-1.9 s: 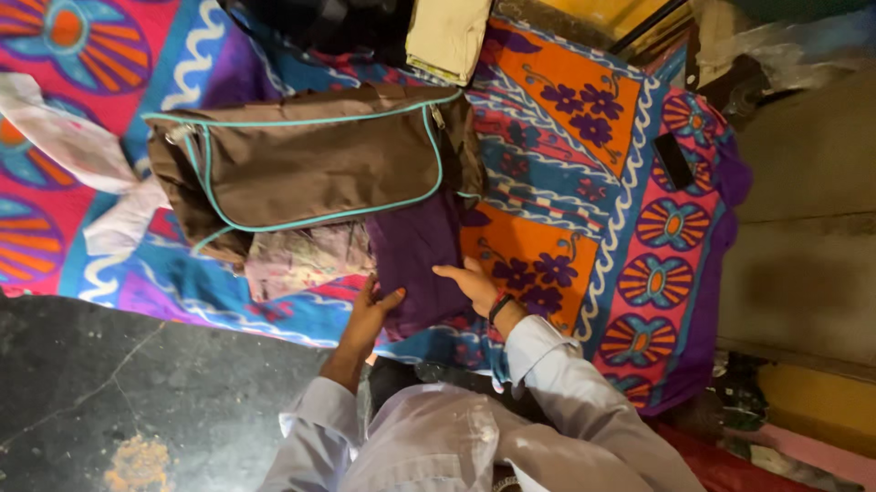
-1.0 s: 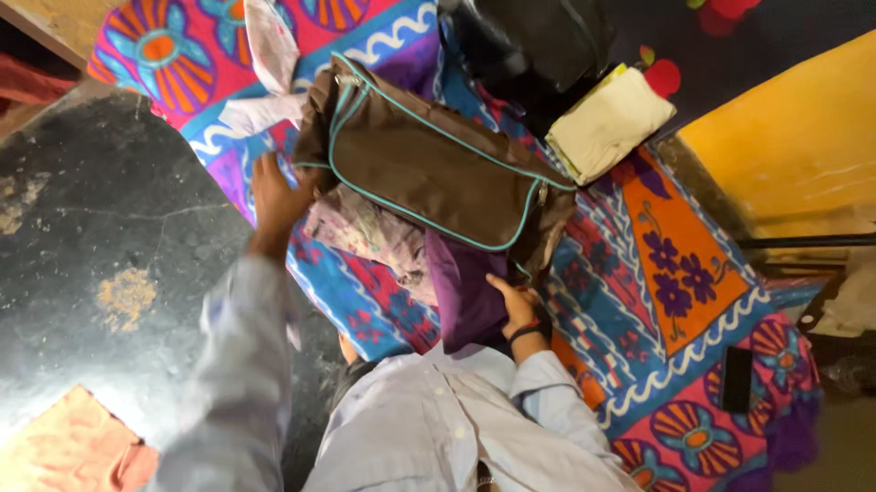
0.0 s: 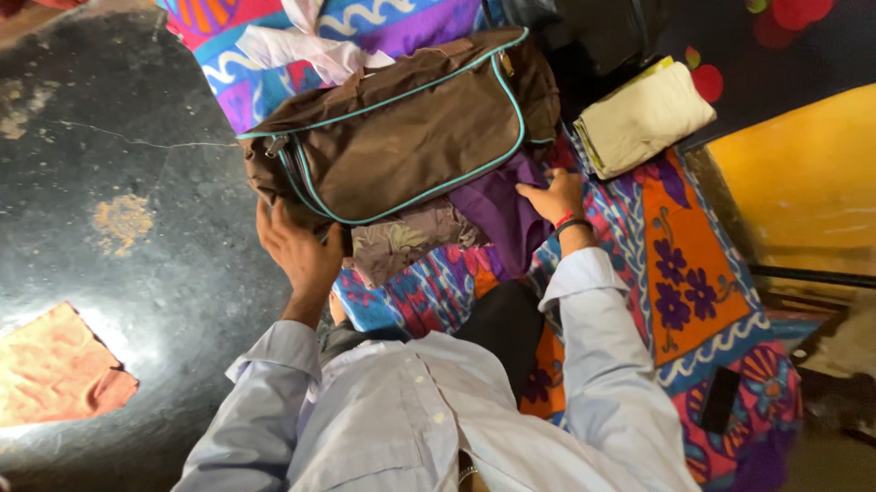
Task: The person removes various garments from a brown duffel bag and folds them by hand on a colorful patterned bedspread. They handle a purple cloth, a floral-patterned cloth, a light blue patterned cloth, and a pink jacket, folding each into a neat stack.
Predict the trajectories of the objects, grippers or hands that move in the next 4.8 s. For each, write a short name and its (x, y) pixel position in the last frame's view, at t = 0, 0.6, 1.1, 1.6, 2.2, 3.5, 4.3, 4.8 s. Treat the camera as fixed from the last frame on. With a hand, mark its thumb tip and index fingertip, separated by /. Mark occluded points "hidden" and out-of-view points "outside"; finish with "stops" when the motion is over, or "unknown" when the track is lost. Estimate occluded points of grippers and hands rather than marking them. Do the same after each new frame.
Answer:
brown duffel bag with teal trim: (404, 139) (405, 137) (403, 103) (392, 139) (412, 107) (495, 281) stops
purple cloth: (504, 212) (481, 229) (455, 240) (439, 202) (432, 197) (436, 219) (447, 221) (482, 214)
pink floral-patterned cloth: (411, 235) (387, 228) (383, 206) (384, 239) (378, 231) (512, 253) (384, 287) (429, 280)
left hand: (335, 227)/(278, 202) (334, 60)/(330, 49) (346, 118)/(326, 94) (306, 124)/(322, 112) (422, 85)/(459, 44) (437, 276)/(436, 223) (408, 229)/(436, 187) (426, 248)/(423, 179)
right hand: (519, 190)/(549, 173) (500, 244)/(509, 211) (474, 251)/(484, 218) (460, 216)/(470, 198) (453, 208)/(463, 195) (460, 234)/(470, 221) (469, 224)/(471, 203) (540, 236)/(546, 213)

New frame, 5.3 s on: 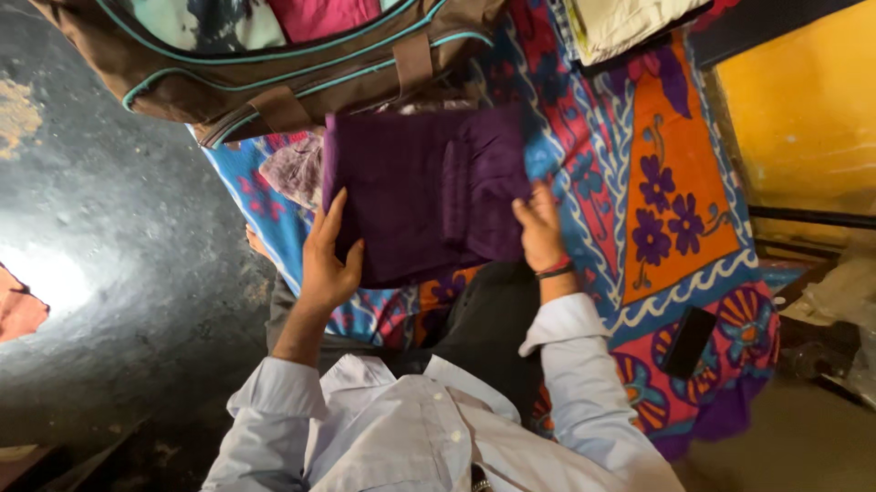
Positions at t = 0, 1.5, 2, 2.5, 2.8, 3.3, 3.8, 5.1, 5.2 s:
purple cloth: (427, 191) (418, 229) (416, 240) (433, 248) (434, 248) (423, 246) (425, 253) (472, 247) (463, 246)
left hand: (358, 248)/(343, 194) (399, 271)/(389, 249) (383, 250)/(353, 227) (343, 267)/(321, 263) (424, 267)/(410, 258) (448, 260)/(425, 244) (480, 284)/(475, 249) (390, 271)/(366, 255) (394, 273)/(365, 248)
right hand: (515, 206)/(518, 184) (430, 239)/(457, 216) (465, 246)/(481, 218) (529, 243)/(539, 222) (516, 240)/(539, 227) (478, 251)/(502, 228) (462, 250)/(470, 233) (541, 232)/(563, 220) (525, 233)/(546, 219)

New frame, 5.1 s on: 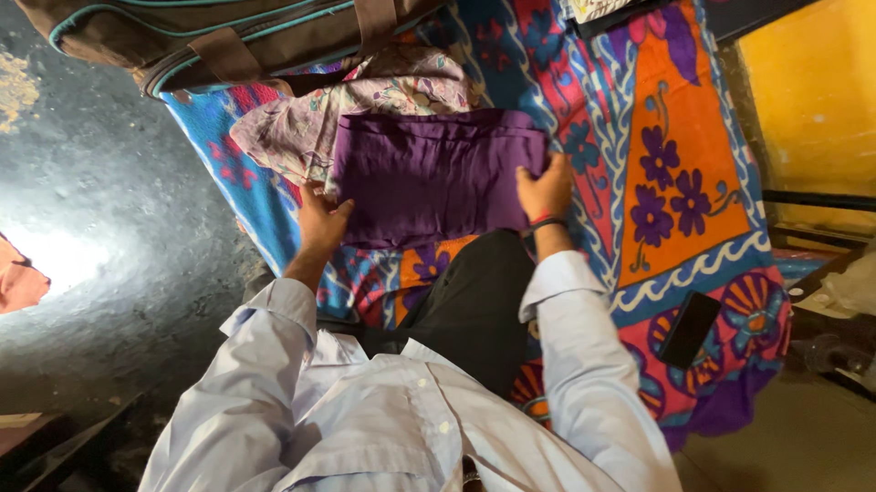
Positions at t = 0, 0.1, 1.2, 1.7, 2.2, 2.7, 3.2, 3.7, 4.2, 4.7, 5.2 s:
purple cloth: (438, 178) (427, 175) (405, 163) (393, 144) (393, 144) (393, 144) (399, 150) (442, 132) (444, 154) (438, 152) (487, 114)
pink floral-patterned cloth: (342, 102) (342, 102) (342, 102) (341, 72) (184, 94) (252, 113) (290, 110) stops
left hand: (348, 202)/(323, 183) (352, 204)/(320, 174) (325, 186)/(308, 153) (323, 122)/(309, 122) (178, 132)/(145, 112) (213, 136)/(181, 121) (333, 187)/(326, 178) (438, 170)/(425, 170) (462, 222)/(458, 178) (428, 187)/(433, 159) (462, 160)/(468, 109)
right hand: (520, 167)/(545, 155) (502, 167)/(526, 152) (451, 150)/(464, 130) (448, 76)/(466, 50) (306, 110)/(315, 103) (365, 85)/(397, 61) (416, 175)/(436, 152) (446, 141)/(431, 160) (456, 156)/(462, 143) (436, 175)/(476, 146) (500, 147)/(506, 118)

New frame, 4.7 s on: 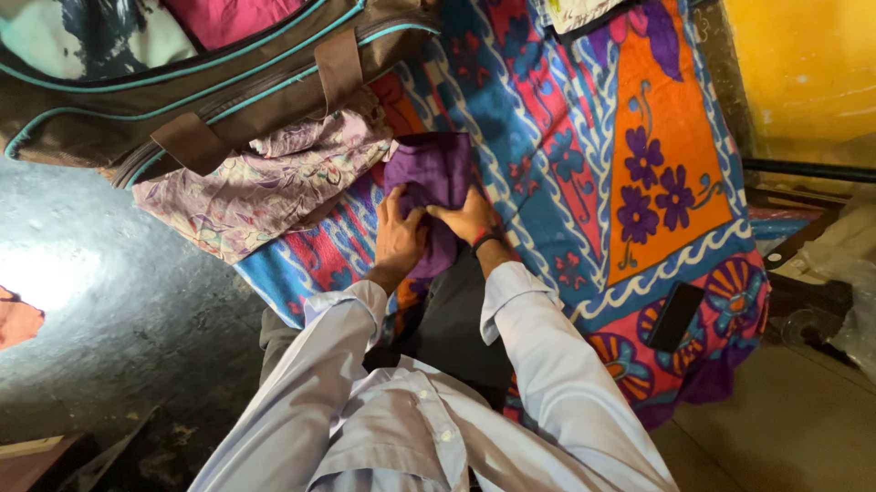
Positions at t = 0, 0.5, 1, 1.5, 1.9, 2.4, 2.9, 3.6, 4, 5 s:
brown duffel bag with teal trim: (199, 71) (199, 71) (199, 71) outside outside outside (95, 22) stops
purple cloth: (430, 194) (480, 162) (514, 128) (507, 113) stops
pink floral-patterned cloth: (263, 186) (263, 186) (263, 186) (263, 186) (263, 186) (263, 186) (274, 162) (248, 193) (164, 200) (311, 187)
left hand: (423, 231)/(425, 204) (458, 219)/(461, 169) (237, 99)/(244, 62) outside (239, 34)/outside outside (226, 191)/(205, 200) (213, 191)/(201, 191) (213, 196)/(218, 152) (240, 276)/(213, 259)
right hand: (429, 212)/(468, 177) (495, 187)/(499, 155) (521, 146)/(561, 131) (425, 116)/(458, 73) (397, 26)/outside (371, 22)/outside (381, 130)/(380, 108) (381, 170)/(393, 126) (304, 208)/(287, 171) (291, 179)/(307, 159)

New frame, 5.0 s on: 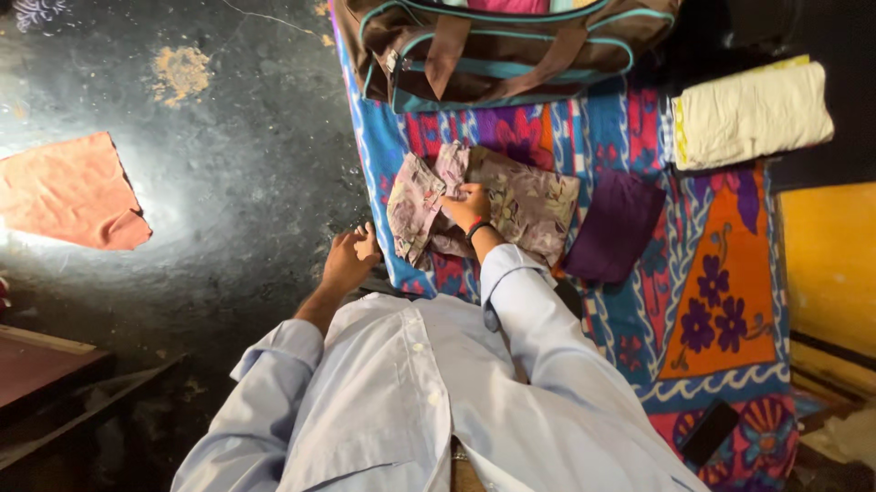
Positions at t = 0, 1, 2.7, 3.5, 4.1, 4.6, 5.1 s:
purple cloth: (613, 227) (613, 227) (613, 227) (615, 226) (626, 119) stops
pink floral-patterned cloth: (486, 205) (548, 229) (506, 209) (500, 191) (500, 192) (535, 208) (522, 214)
left hand: (377, 256)/(359, 235) (430, 240)/(402, 203) (473, 217)/(475, 195) (479, 228)/(483, 207) (511, 240)/(506, 205) (583, 277)/(590, 238) (519, 276)/(519, 258)
right hand: (444, 198)/(461, 189) (682, 278)/(690, 243) (619, 265)/(636, 242) (615, 239)/(637, 228) (604, 181)/(602, 187) (669, 266)/(669, 249) (710, 283)/(713, 276)

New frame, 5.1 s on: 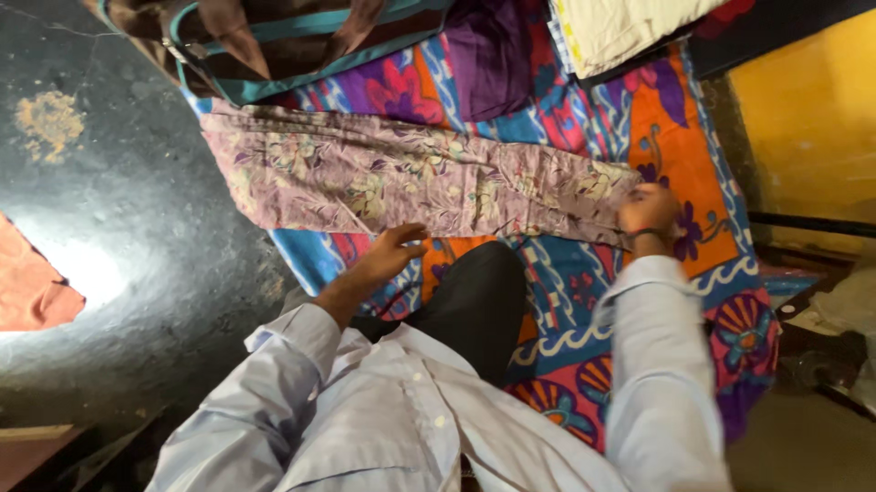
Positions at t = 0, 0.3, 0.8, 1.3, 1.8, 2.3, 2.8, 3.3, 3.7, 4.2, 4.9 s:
pink floral-patterned cloth: (422, 178) (433, 168) (433, 173) (425, 171) (424, 172) (442, 168) (503, 163) (440, 147) (432, 147) stops
left hand: (424, 247)/(425, 226) (399, 227)/(395, 211) (364, 202)/(360, 184) (335, 150)/(343, 132) (350, 145)/(329, 118) (368, 208)/(348, 168) (424, 207)/(425, 173) (376, 145)/(388, 155) (379, 164)/(380, 155) (331, 160)/(302, 151) (329, 152)/(314, 140)
right hand: (632, 194)/(635, 186) (526, 194)/(533, 178) (522, 163)/(523, 158) (500, 195)/(506, 172) (608, 204)/(632, 187) (650, 206)/(663, 202) (683, 191)/(707, 185) (385, 177)/(402, 148) (481, 196)/(487, 179) (500, 185)/(512, 172) (524, 193)/(542, 196)

